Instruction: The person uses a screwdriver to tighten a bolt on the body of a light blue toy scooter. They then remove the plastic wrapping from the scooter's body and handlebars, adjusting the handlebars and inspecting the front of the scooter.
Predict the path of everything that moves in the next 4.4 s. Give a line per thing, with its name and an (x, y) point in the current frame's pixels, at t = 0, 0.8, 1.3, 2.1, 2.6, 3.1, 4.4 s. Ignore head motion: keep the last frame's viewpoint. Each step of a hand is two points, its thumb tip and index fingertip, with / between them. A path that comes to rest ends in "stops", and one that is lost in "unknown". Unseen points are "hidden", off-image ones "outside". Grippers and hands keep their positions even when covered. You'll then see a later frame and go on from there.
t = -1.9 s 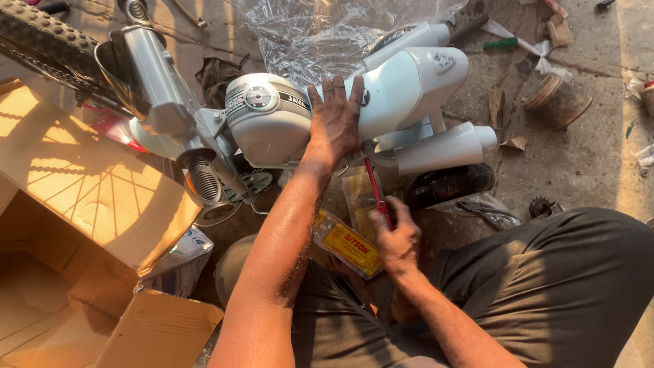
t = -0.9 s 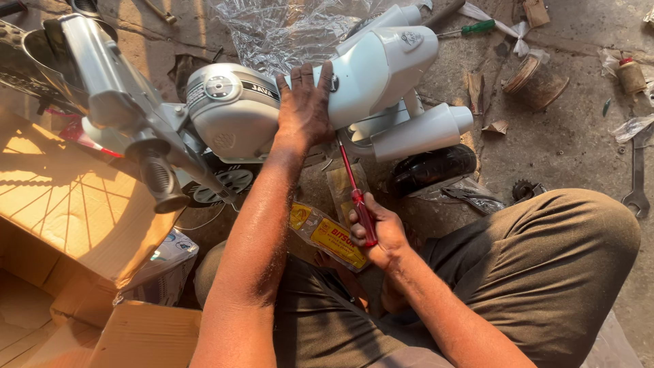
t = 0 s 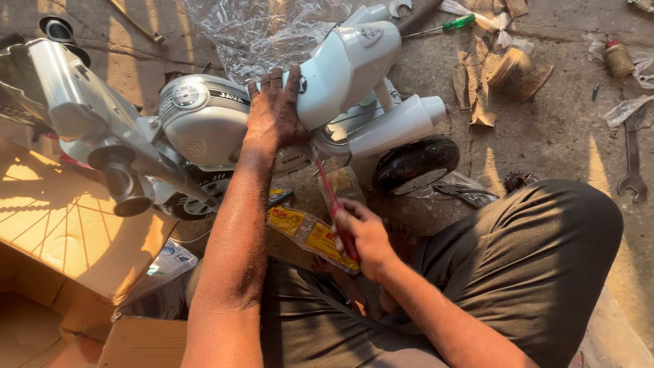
light blue toy scooter: (250, 114) (252, 114) (253, 113) (268, 136) (239, 137) (248, 137) (246, 140)
red-handled screwdriver: (337, 213) (346, 202) (344, 201) (339, 212) (334, 213) (342, 209) (344, 209)
left hand: (311, 144)/(290, 67) (310, 131)/(293, 65) (311, 124)/(293, 64) (328, 139)/(311, 83) (303, 172)/(307, 168) (319, 164)/(322, 160) (322, 160)/(317, 155)
right hand: (340, 214)/(335, 206) (340, 215)/(351, 190) (337, 214)/(346, 192) (325, 225)/(327, 218) (329, 223)/(333, 213) (337, 224)/(344, 213) (343, 222)/(350, 206)

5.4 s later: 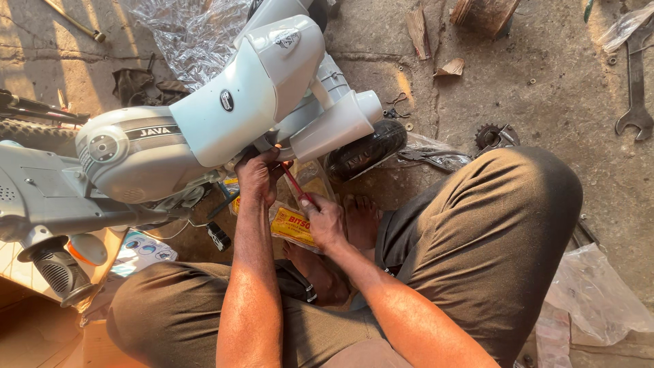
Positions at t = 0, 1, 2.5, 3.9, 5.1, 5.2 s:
light blue toy scooter: (186, 141) (186, 142) (203, 139) (200, 134) (205, 129) (204, 127)
red-handled screwdriver: (304, 197) (305, 198) (316, 195) (315, 201) (305, 188) (303, 182)
left hand: (276, 148)/(272, 141) (274, 152)/(269, 142) (287, 143)/(280, 142) (285, 138)/(283, 141) (275, 146)/(280, 141) (274, 146)/(280, 143)
right hand: (303, 200)/(301, 198) (301, 206)/(307, 199) (309, 201)/(316, 203) (311, 188)/(306, 199) (296, 186)/(300, 178) (298, 181)/(300, 172)

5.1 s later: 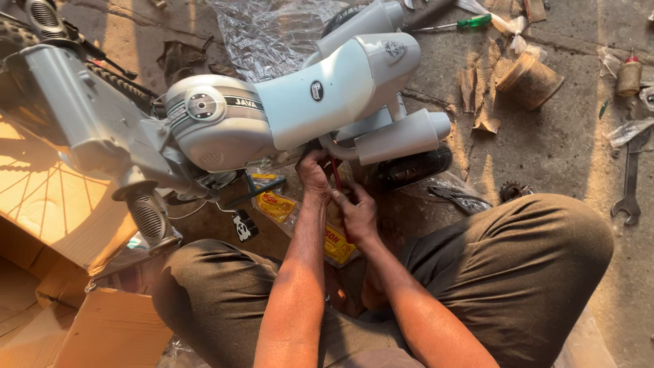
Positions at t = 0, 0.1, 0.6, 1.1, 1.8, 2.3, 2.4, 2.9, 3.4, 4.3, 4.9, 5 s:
light blue toy scooter: (266, 117) (264, 114) (267, 107) (267, 107) (262, 99) (253, 113) stops
red-handled screwdriver: (341, 196) (340, 190) (341, 201) (340, 205) (327, 229) stops
large clear plastic bag: (274, 34) (274, 34) (274, 34) (274, 34) (274, 34) (274, 34) (274, 34) outside outside (472, 111) (506, 96) (505, 77)
left hand: (319, 149)/(324, 146) (318, 149)/(323, 148) (322, 157)/(325, 152) (325, 171)/(321, 169) (224, 164)/(217, 160) (315, 146)/(302, 130) (314, 148)/(302, 131) (335, 180)/(320, 156) (279, 70)/(266, 55) (392, 164)/(380, 169) (422, 100)/(413, 76) (392, 106)/(379, 79)
right hand: (337, 193)/(339, 186) (338, 188)/(341, 180) (347, 178)/(337, 183) (338, 208)/(342, 203) (376, 152)/(364, 126) outside outside outside outside outside outside outside

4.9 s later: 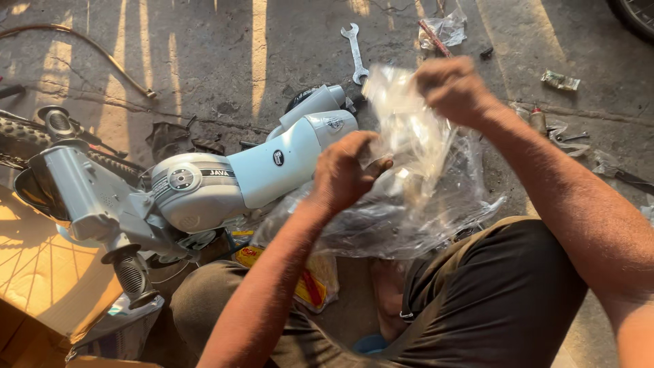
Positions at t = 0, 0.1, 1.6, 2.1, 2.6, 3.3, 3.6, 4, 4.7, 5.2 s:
large clear plastic bag: (409, 174) (401, 163) (376, 47) (414, 62) (414, 32) (420, 26) (422, 27) (406, 38) (379, 45) (380, 57)
left hand: (379, 165)/(370, 147) (356, 170)/(345, 149) (282, 126)/(285, 102) (400, 188)/(394, 164) (324, 113)/(326, 117) (376, 62)/(374, 71) (411, 54)/(403, 60) (402, 50)/(398, 53) (314, 72)/(315, 70) (306, 86)/(306, 82)
right hand: (425, 88)/(415, 87) (473, 25)/(468, 32) (396, 61)/(389, 58) outside (372, 103)/(385, 74) (402, 97)/(390, 94) (416, 65)/(450, 23) (440, 78)/(441, 82) (395, 114)/(403, 99) (361, 88)/(362, 84)

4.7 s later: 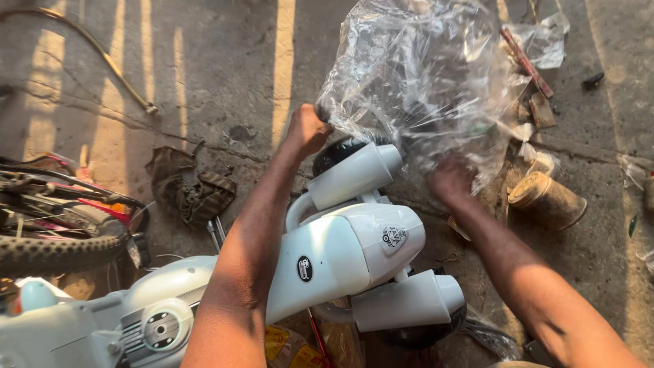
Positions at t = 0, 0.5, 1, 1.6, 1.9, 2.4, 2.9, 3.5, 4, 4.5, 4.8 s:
light blue toy scooter: (230, 302) (230, 302) (229, 299) (226, 302) (232, 296) (236, 299) (236, 323) (242, 315) (241, 316) (216, 318) (206, 326)
large clear plastic bag: (419, 82) (417, 94) (416, 89) (425, 96) (428, 97) (423, 95) (407, 122) (411, 109) (407, 104) (442, 175) (443, 199)
left hand: (332, 124)/(333, 120) (320, 136)/(320, 129) (352, 148)/(352, 132) (368, 153)/(343, 139) (375, 148)/(358, 135) (370, 161)/(368, 134) (368, 177)/(364, 148) (368, 166)/(360, 146) (362, 161)/(356, 153) (328, 183)/(322, 187) (290, 290)/(285, 284)
right hand: (431, 174)/(443, 154) (391, 150)/(393, 140) (400, 157)/(401, 147) (402, 189)/(401, 168) (396, 195)/(394, 180) (397, 192)/(399, 172) (399, 223)/(397, 214) (435, 154)/(435, 153) (408, 156)/(407, 168) (456, 309)/(451, 306) (449, 361)/(443, 352)

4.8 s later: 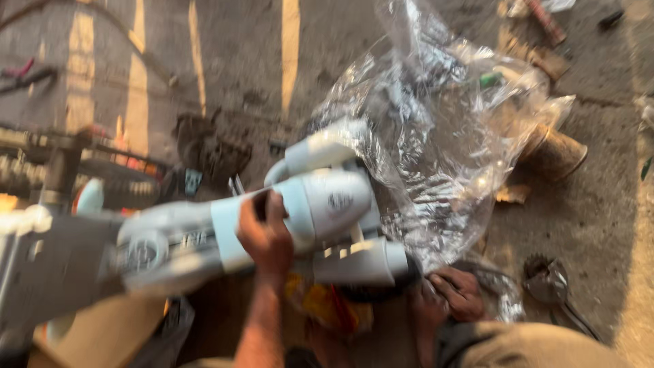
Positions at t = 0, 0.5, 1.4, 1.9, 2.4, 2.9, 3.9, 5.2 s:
light blue toy scooter: (217, 239) (219, 225) (246, 200) (250, 200) (252, 204) (236, 222) (236, 222) (226, 209)
large clear plastic bag: (434, 138) (447, 151) (464, 147) (456, 126) (455, 126) (456, 132) (413, 100) (412, 152)
left hand: (284, 207)/(281, 206) (372, 288)/(356, 259) (414, 261)/(396, 241) (405, 254)/(389, 224) (408, 257)/(390, 226) (327, 145)/(315, 123) (284, 107)/(288, 103) (299, 220)/(306, 218)
right hand: (436, 284)/(432, 277) (415, 284)/(414, 274) (416, 290)/(412, 283) (429, 227)/(439, 226) (431, 225)/(436, 219) (419, 207)/(423, 201) (408, 159)/(408, 161) (340, 256)/(360, 250)

